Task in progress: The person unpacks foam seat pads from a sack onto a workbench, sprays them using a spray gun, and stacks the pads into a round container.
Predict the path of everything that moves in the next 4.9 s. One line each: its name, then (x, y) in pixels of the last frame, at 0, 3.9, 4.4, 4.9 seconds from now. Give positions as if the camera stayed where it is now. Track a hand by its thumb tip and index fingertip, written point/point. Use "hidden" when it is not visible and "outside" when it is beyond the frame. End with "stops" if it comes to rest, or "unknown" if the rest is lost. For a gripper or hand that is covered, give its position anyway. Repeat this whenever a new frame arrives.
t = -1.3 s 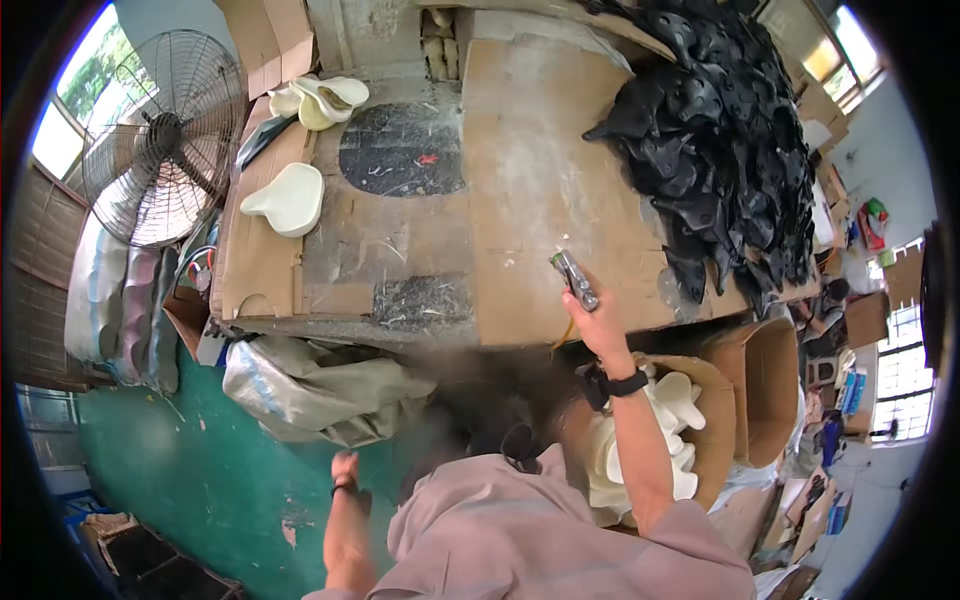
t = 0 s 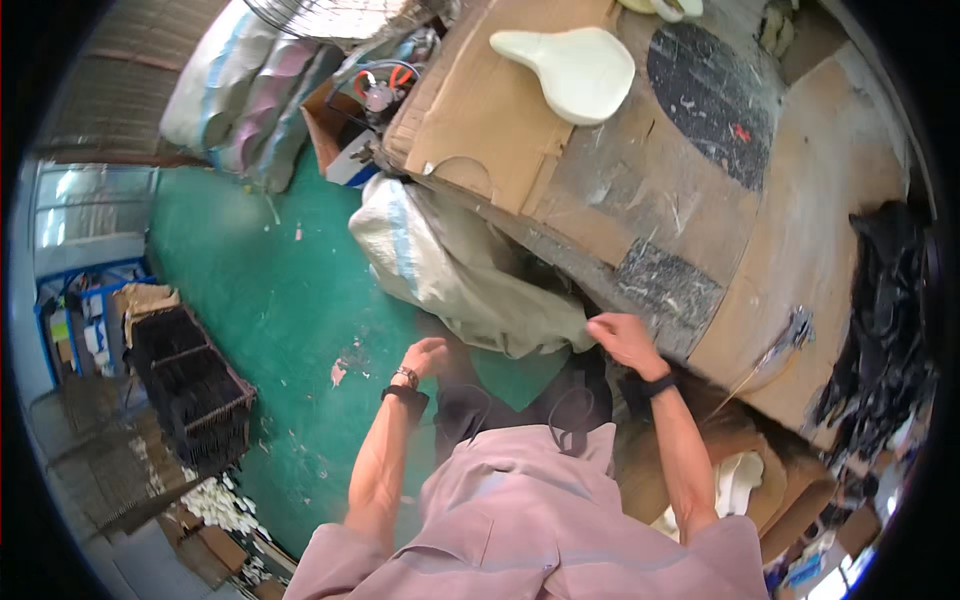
woven sack with blue stripe: (458, 273) (420, 266) (433, 270) (425, 300)
left hand: (445, 347)/(445, 340) (382, 259)/(380, 262) (363, 352)/(362, 354) (367, 338)/(365, 339)
right hand: (591, 328)/(593, 324) (465, 309)/(469, 304) (479, 336)/(483, 328) (516, 356)/(522, 344)

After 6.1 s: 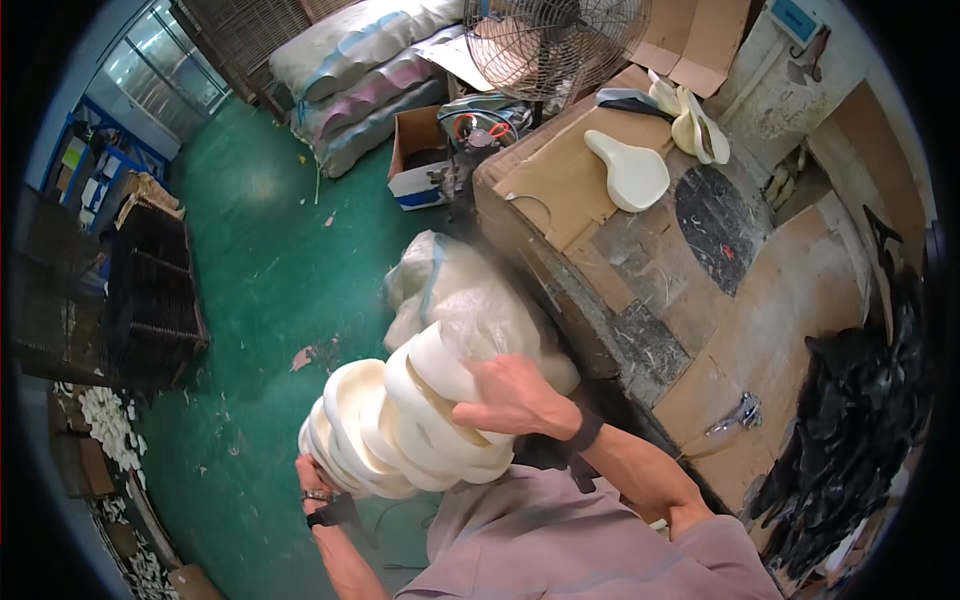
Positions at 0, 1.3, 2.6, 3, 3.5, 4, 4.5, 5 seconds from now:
stack of white foam seat pads: (408, 420) (698, 345) (712, 340) (723, 334) (716, 334) (735, 334) (735, 335) (757, 329)
left hand: (315, 449)/(324, 435) (648, 267)/(636, 267) (676, 312)/(687, 258) (712, 321)/(724, 263) (704, 316)/(716, 265) (709, 307)/(716, 258) (706, 295)/(726, 269) (740, 288)/(763, 278)
right hand: (468, 407)/(473, 378) (753, 380)/(739, 370) (725, 376)/(748, 353) (724, 366)/(741, 338) (713, 364)/(723, 329) (732, 375)/(752, 344) (726, 363)/(745, 337) (737, 358)/(758, 335)

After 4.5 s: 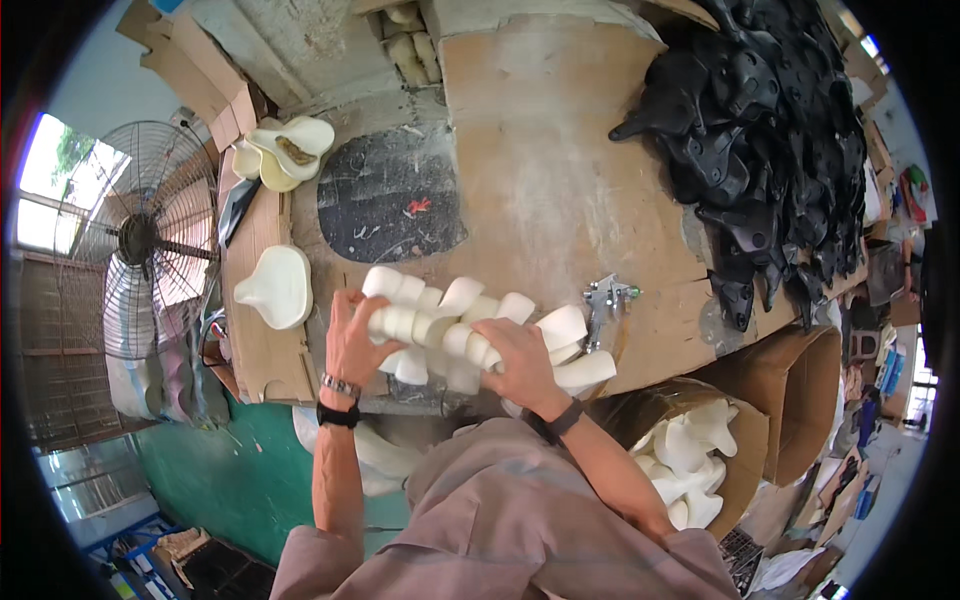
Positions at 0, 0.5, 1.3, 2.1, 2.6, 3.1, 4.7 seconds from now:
metal spray gun: (607, 297) (607, 297) (607, 297) (619, 289) (626, 305) (627, 471) outside
stack of white foam seat pads: (468, 333) (480, 313) (526, 188) (542, 218) (545, 219) (534, 213) (523, 198)
left hand: (397, 343)/(383, 302) (415, 296)/(421, 258) (506, 328)/(493, 263) (511, 348)/(483, 294) (518, 342)/(492, 290) (502, 362)/(493, 338) (505, 338)/(497, 305)
right hand: (489, 367)/(479, 325) (494, 351)/(491, 305) (517, 199)/(560, 169) (617, 294)/(625, 294) (617, 326)/(634, 324) (621, 487)/(629, 475) outside/(635, 591)

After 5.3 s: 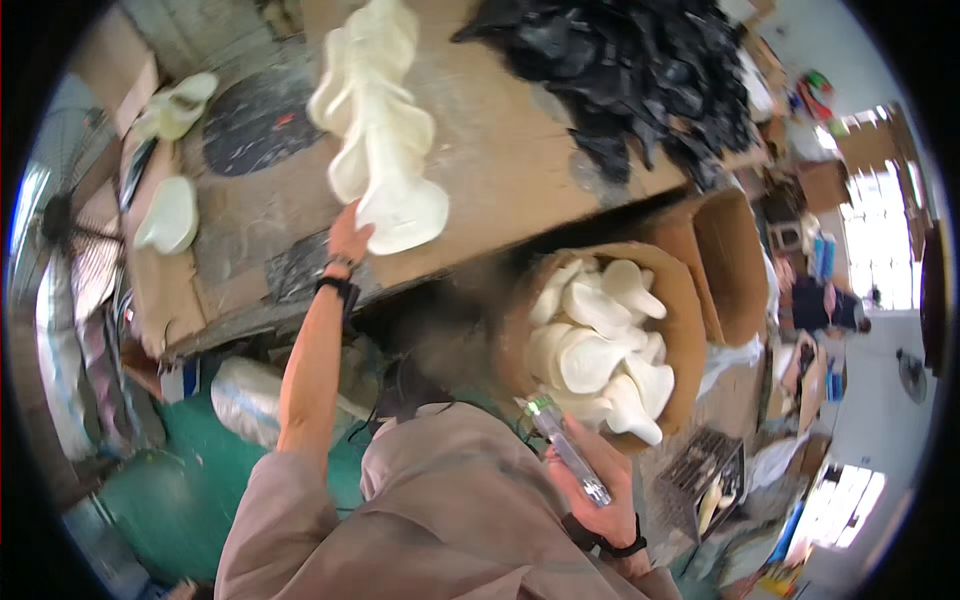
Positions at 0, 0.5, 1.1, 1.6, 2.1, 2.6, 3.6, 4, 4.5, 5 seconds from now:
metal spray gun: (567, 447) (574, 442) (567, 365) (529, 313) (514, 318) (614, 364) (502, 265) (469, 247) (485, 208) (474, 168)
stack of white foam seat pads: (375, 117) (370, 45) stops
small bunch of white foam seat pads: hidden hidden hidden (327, 241) (407, 169) (630, 298) (641, 297) stops
small bunch of white foam seat pads: hidden hidden hidden hidden hidden hidden (362, 91) (353, 102) (339, 113) (321, 106)
left hand: (371, 230)/(360, 202) (430, 286)/(428, 265) (347, 193)/(330, 168) (301, 267)/(286, 244) (377, 184)/(376, 152) (599, 305)/(602, 278) (342, 126)/(332, 104) (338, 141)/(328, 129) (322, 172)/(313, 151) (298, 161)/(299, 133)
right hand: (554, 467)/(569, 414) (555, 464)/(570, 412) (547, 402)/(575, 337) (528, 351)/(543, 290) (502, 360)/(534, 293) (576, 409)/(614, 335) (498, 313)/(512, 255) (476, 293)/(484, 237) (485, 260)/(503, 201) (469, 221)/(502, 172)

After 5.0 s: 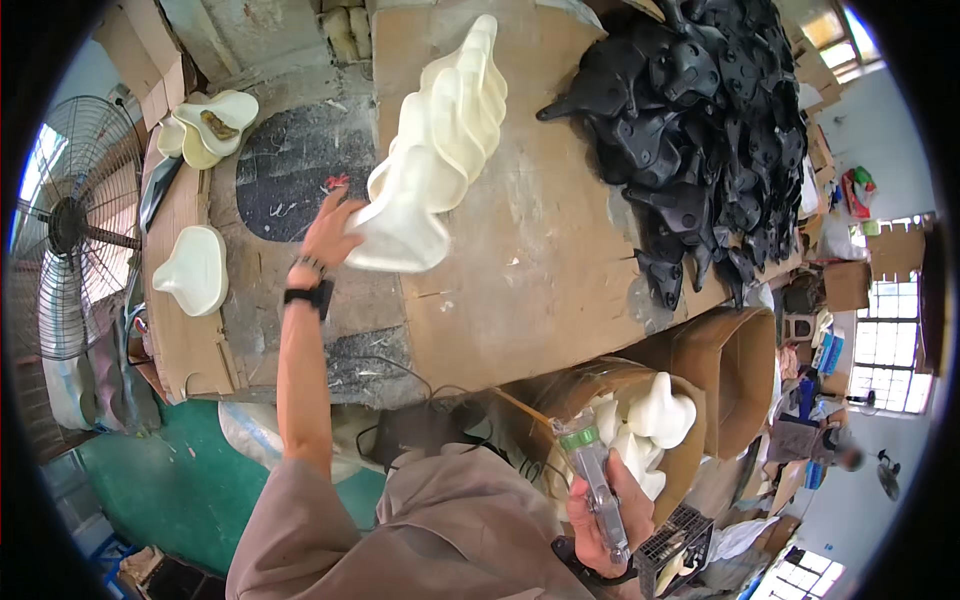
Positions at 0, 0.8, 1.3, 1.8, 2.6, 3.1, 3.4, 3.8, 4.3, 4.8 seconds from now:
metal spray gun: (595, 484) (600, 466) (586, 490) (630, 549) (624, 548) (608, 515) (594, 466) (610, 435) (582, 389) (602, 383)
stack of white foam seat pads: (447, 127) (447, 127) (447, 127) (447, 127) (447, 127) (447, 127) (447, 127) (447, 127) (457, 99) (465, 80)
small bunch of white foam seat pads: (399, 225) (410, 208) (609, 278) (718, 517) (649, 423) (650, 406) stops
left hand: (353, 241)/(357, 206) (361, 227)/(372, 190) (501, 281)/(510, 240) (661, 495)/(664, 479) (600, 391)/(590, 387) (499, 335)/(499, 325) (421, 263)/(421, 258) (417, 134)/(406, 108) (414, 152)/(406, 129) (300, 111)/(296, 95)
right hand: (570, 498)/(610, 454) (572, 483)/(619, 433) (563, 515)/(624, 458) (601, 561)/(658, 533) (598, 560)/(653, 535) (590, 531)/(625, 491) (578, 488)/(608, 437) (585, 443)/(631, 394) (561, 409)/(594, 355) (576, 397)/(608, 347)

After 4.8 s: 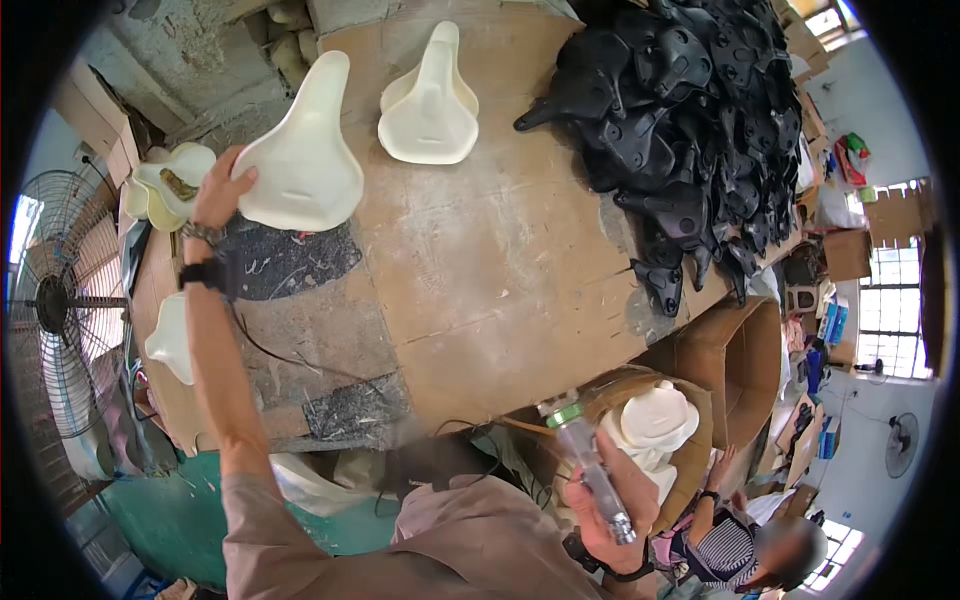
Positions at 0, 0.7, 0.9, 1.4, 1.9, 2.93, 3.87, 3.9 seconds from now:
metal spray gun: (590, 468) (601, 464) (578, 448) (602, 437) (574, 491) outside outside outside
stack of white foam seat pads: (430, 105) (438, 129) (354, 189) (415, 129) (468, 144) (647, 556) (590, 597) (590, 597)
left hand: (255, 169)/(250, 149) (390, 159)/(397, 131) (312, 204)/(309, 176) (361, 157)/(378, 124) (404, 154)/(410, 132) (556, 519)/(576, 501) (359, 487)/(356, 481) (356, 491)/(354, 486)
right hand: (564, 481)/(597, 431) (575, 485)/(612, 425) (557, 468)/(593, 410) (572, 455)/(611, 399) (551, 504)/(593, 453) outside/(659, 588) outside outside

